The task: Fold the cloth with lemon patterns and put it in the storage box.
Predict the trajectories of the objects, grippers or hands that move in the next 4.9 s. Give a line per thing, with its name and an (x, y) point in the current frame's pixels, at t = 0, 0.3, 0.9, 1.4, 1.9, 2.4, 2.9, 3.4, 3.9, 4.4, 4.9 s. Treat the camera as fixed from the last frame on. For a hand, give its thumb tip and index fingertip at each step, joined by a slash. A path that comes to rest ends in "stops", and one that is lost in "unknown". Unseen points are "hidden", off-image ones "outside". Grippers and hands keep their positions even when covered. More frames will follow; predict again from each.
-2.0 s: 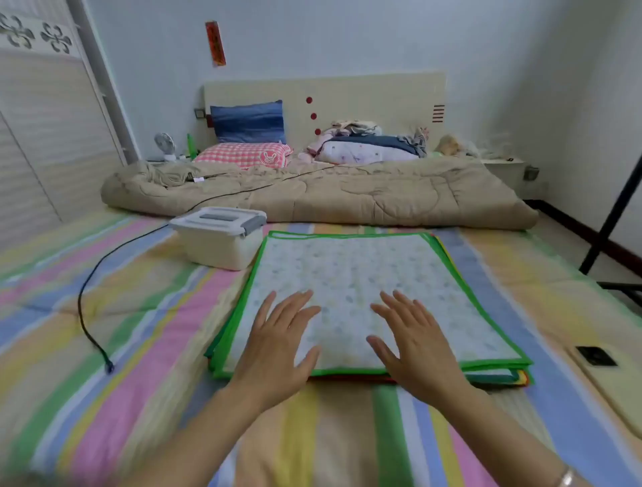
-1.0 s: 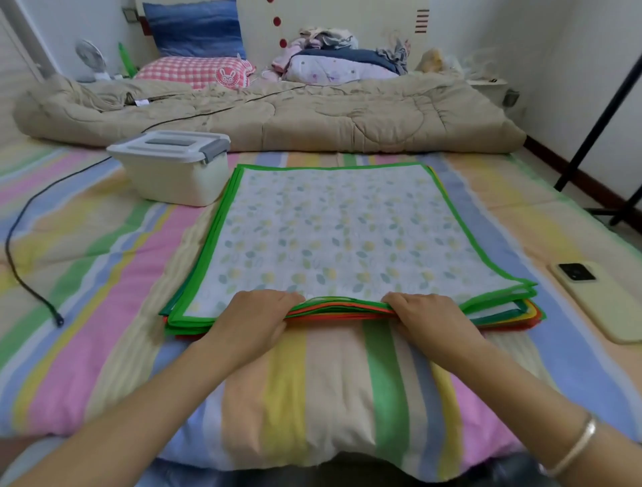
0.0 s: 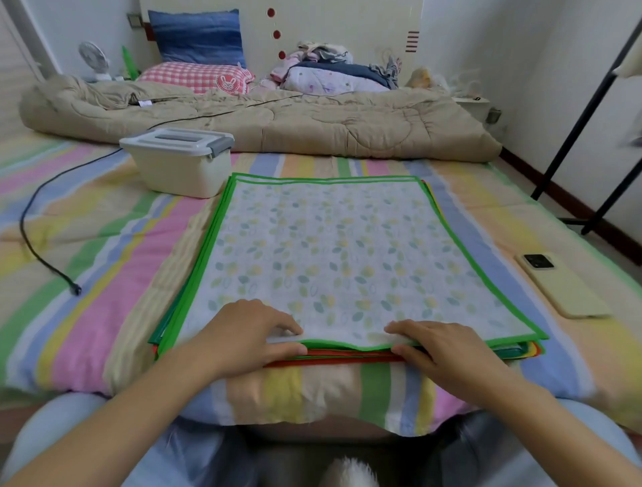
lemon-patterned cloth with green trim: (339, 256) (339, 254) (337, 240) (338, 242) (338, 239) (342, 235) (338, 237) (331, 250) (328, 268) (324, 277) (328, 275)
left hand: (315, 353)/(304, 332) (290, 284)/(289, 293) (296, 240)/(294, 242) (295, 238)/(294, 232) (297, 254)/(299, 237) (299, 265)/(297, 240) (271, 263)/(275, 240) (269, 265)/(264, 264) (343, 288)/(346, 260) (343, 287)/(345, 264) (342, 292)/(345, 266)
right hand: (390, 341)/(381, 323) (391, 285)/(395, 288) (363, 236)/(368, 240) (363, 239)/(370, 241) (364, 239)/(369, 240) (327, 267)/(320, 245) (391, 260)/(390, 240) (395, 272)/(392, 249) (420, 273)/(421, 260) (345, 223)/(338, 200) (345, 198)/(343, 189)

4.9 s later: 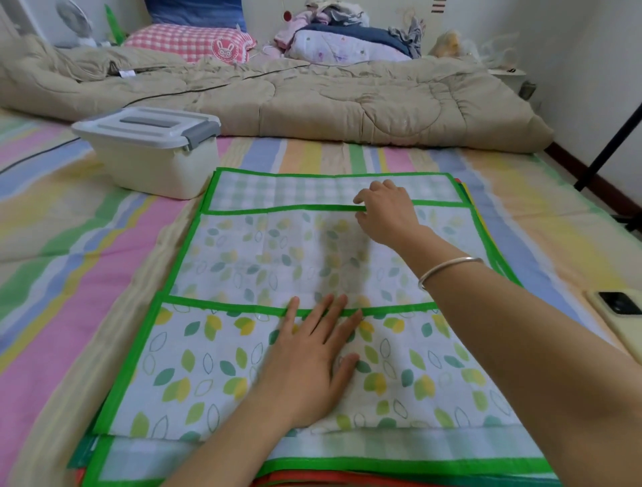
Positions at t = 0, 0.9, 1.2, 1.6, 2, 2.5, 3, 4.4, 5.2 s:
lemon-patterned cloth with green trim: (336, 311) (350, 322) (347, 329) (349, 331) (349, 334) (346, 335) (343, 336) (347, 334) (340, 340)
left hand: (355, 349)/(359, 306) (317, 371)/(319, 344) (310, 405)/(313, 378) (322, 379)/(310, 379) (354, 353)/(340, 288) (351, 350)/(336, 288) (335, 341)/(331, 290) (271, 329)/(259, 270) (402, 348)/(381, 290)
right hand: (360, 206)/(358, 193) (391, 350)/(381, 340) (399, 384)/(386, 368) (397, 398)/(390, 392) (395, 395)/(391, 396) (365, 314)/(358, 274) (420, 305)/(430, 271) (432, 324)/(446, 275) (473, 318)/(475, 295)

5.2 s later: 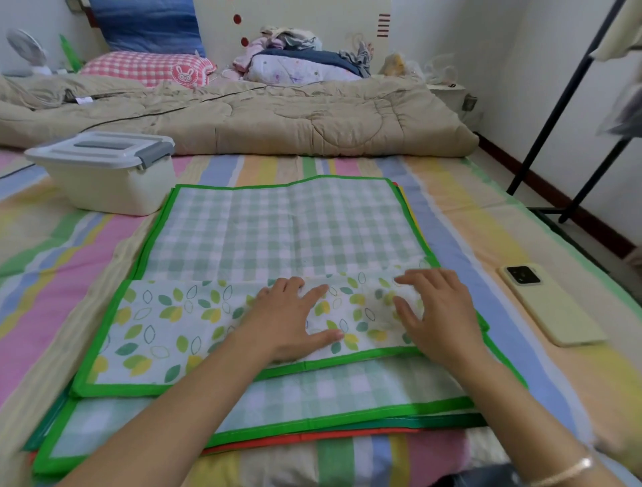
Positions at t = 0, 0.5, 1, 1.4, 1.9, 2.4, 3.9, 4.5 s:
lemon-patterned cloth with green trim: (286, 326) (281, 327) (276, 335) (274, 334) (257, 335) (225, 342) (236, 338) (269, 334)
left hand: (339, 327)/(324, 281) (347, 341)/(342, 282) (384, 345)/(355, 292) (383, 352)/(364, 276) (384, 346)/(361, 286) (259, 303)/(273, 302) (320, 368)/(311, 296) (349, 360)/(334, 284)
right hand: (395, 295)/(398, 276) (421, 343)/(422, 376) (434, 335)/(440, 334) (415, 301)/(412, 299) (390, 314)/(371, 297) (365, 353)/(343, 320) (327, 310)/(327, 279) (321, 302)/(316, 266)

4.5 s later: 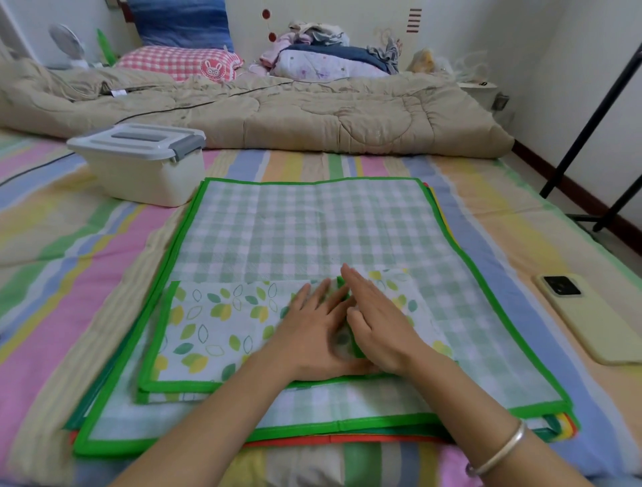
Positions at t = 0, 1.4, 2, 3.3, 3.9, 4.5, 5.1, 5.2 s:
lemon-patterned cloth with green trim: (296, 331) (315, 330) (312, 331) (355, 326) stops
left hand: (377, 363)/(362, 284) (185, 315)/(179, 295) (195, 336)/(143, 347) (343, 314)/(334, 330) (351, 371)/(333, 294) (361, 323)/(346, 284) (377, 367)/(355, 292) (378, 368)/(355, 292)
right hand: (350, 303)/(344, 265) (272, 338)/(269, 290) (267, 348)/(269, 294) (331, 283)/(342, 276) (354, 280)/(346, 264) (364, 310)/(355, 277) (413, 296)/(424, 276) (413, 313)/(440, 306)

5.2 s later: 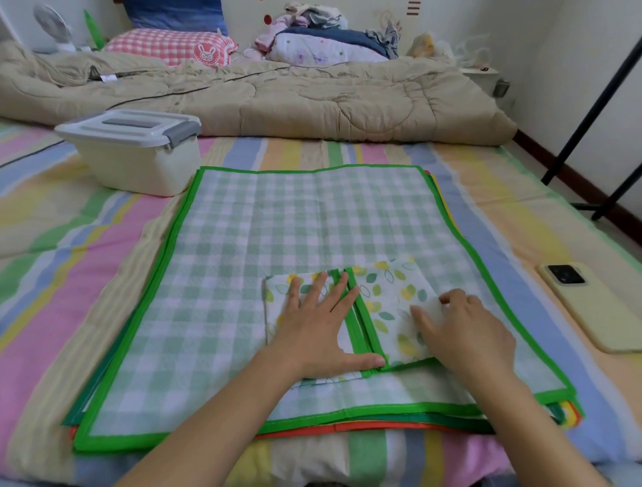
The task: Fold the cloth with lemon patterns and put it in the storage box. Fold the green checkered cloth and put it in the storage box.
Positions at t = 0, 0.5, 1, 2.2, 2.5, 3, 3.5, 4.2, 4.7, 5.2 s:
lemon-patterned cloth with green trim: (359, 319) (348, 312) (309, 321) (303, 300) (223, 259) (111, 203) (145, 187) (144, 172) (134, 171) (134, 171)
white storage box with gray latches: (132, 151) (132, 151) (132, 151) (132, 151) (132, 151) (132, 151) (145, 141) (140, 134) stops
left hand: (382, 359)/(358, 282) (350, 308)/(353, 273) (256, 255)/(261, 247) (307, 307)/(262, 257) (177, 255)/(183, 248) (63, 216)/(64, 205) (101, 200)/(97, 187) (112, 187)/(113, 179) (146, 213)/(132, 183) (314, 361)/(312, 333)
right hand: (416, 303)/(443, 296) (368, 343)/(369, 278) (340, 365)/(306, 327) (333, 324)/(325, 281) (270, 249)/(256, 210) (169, 167)/(169, 123) (189, 142)/(190, 127) (173, 165)/(198, 123) (223, 245)/(224, 214) (323, 357)/(325, 334)

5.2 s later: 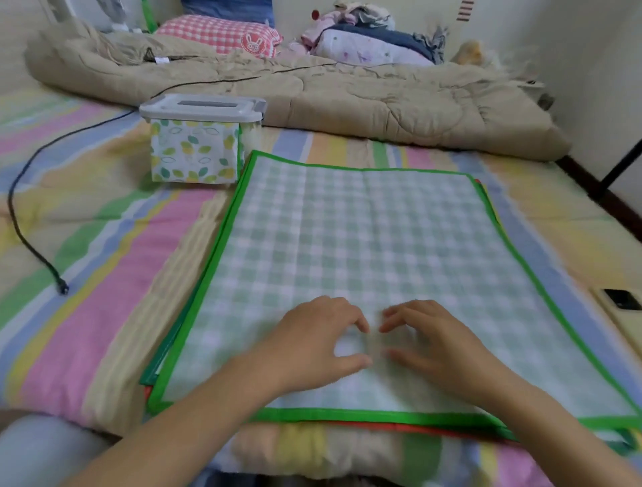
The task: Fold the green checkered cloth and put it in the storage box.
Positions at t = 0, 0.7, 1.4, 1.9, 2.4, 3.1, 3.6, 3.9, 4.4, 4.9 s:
green checkered cloth: (369, 271) (366, 265) (365, 276) (371, 268) (374, 270) (377, 266) (378, 263) (373, 262) (362, 262) (360, 259)
left hand: (372, 356)/(369, 328) (386, 421)/(380, 351) (344, 348)/(326, 341) (335, 245)/(324, 239) (320, 250)/(318, 228) (310, 275)/(302, 236) (310, 272)/(302, 231) (308, 276)/(300, 243) (306, 278)/(301, 241) (279, 269)/(284, 238)
right hand: (380, 353)/(380, 331) (437, 439)/(409, 373) (448, 329)/(468, 346) (409, 253)/(415, 253) (400, 254)/(409, 249) (402, 256)/(411, 249) (402, 254)/(410, 247) (338, 269)/(336, 246) (457, 288)/(450, 258) (488, 292)/(464, 264)

